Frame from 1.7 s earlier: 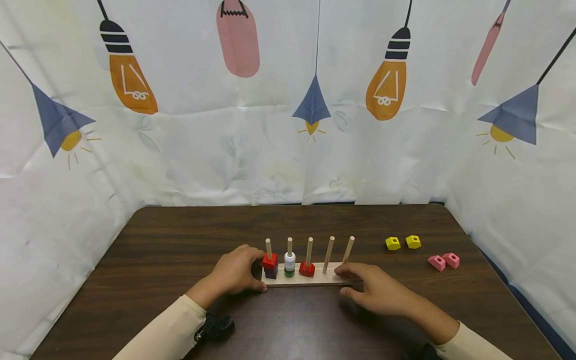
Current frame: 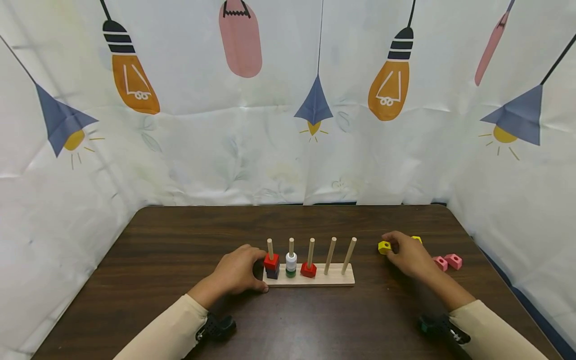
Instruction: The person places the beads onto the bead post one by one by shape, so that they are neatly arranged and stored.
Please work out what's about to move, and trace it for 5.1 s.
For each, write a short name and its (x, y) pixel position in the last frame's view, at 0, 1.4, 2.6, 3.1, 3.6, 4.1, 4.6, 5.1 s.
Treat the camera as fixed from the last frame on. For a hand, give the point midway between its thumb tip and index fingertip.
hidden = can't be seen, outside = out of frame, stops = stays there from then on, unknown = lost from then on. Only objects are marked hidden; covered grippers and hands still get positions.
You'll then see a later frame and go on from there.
yellow pentagon bead: (384, 247) (348, 226) (314, 235) (312, 240) (310, 247) (310, 262) stops
right hand: (379, 248) (343, 228) (307, 237) (303, 241) (307, 239) (310, 249) (310, 256) (322, 277)

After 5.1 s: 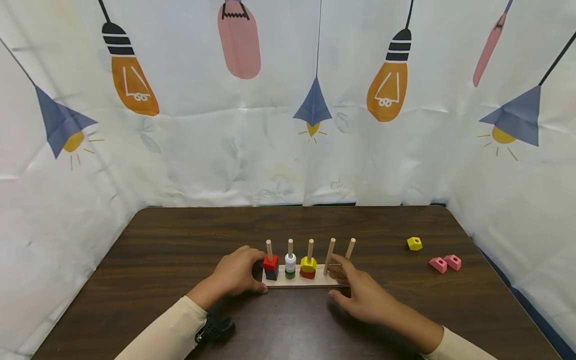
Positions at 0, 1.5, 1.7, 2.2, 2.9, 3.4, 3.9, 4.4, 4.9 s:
yellow pentagon bead: (415, 243) (413, 242) (414, 242) (404, 244) (378, 238) (364, 230) (349, 224) (334, 228) (317, 233)
right hand: (322, 278) (404, 239) (405, 243) (400, 245) (374, 235) (361, 227) (346, 221) (328, 225) (310, 230)

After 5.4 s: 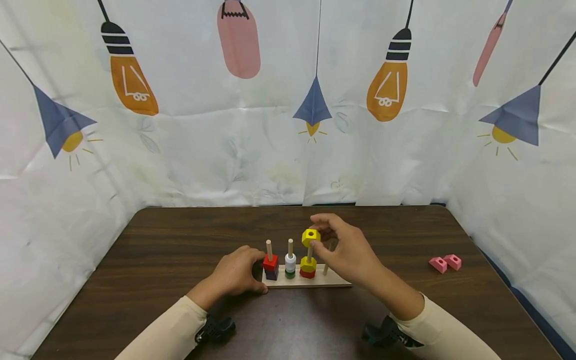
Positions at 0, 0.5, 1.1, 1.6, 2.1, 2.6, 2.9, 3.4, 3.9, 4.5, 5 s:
yellow pentagon bead: (311, 238) (310, 246) (309, 256) stops
pink trapezoid bead: (438, 264) (438, 264) (438, 264) (438, 264) (438, 264) (438, 264) (438, 264) (438, 265) (423, 261) (412, 261) (377, 249)
right hand: (304, 235) (305, 237) (311, 244) (312, 265) (335, 288) (379, 268) (412, 258) (423, 263) (412, 262) (407, 263) (373, 249)

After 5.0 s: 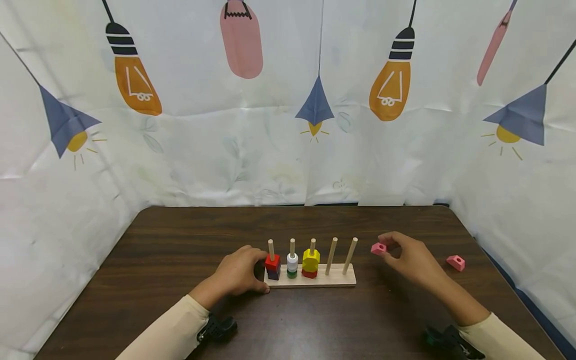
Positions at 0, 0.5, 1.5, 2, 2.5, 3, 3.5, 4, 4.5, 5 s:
pink trapezoid bead: (379, 249) (362, 232) (335, 236) (331, 249) (328, 265) (327, 270) stops
right hand: (376, 250) (359, 234) (331, 236) (327, 243) (322, 257) (321, 263) (354, 260) (415, 250) (448, 254) (454, 259)

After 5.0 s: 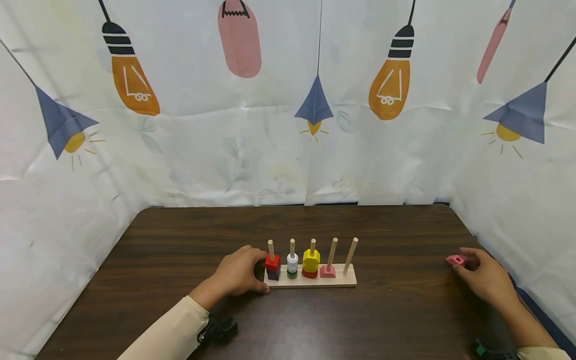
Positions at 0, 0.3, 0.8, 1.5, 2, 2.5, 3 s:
pink trapezoid bead: (455, 260) (441, 258) (401, 246) (371, 233) (355, 231) (338, 236) hidden
right hand: (454, 258) (440, 256) (399, 244) (371, 231) (355, 228) (336, 232) unknown

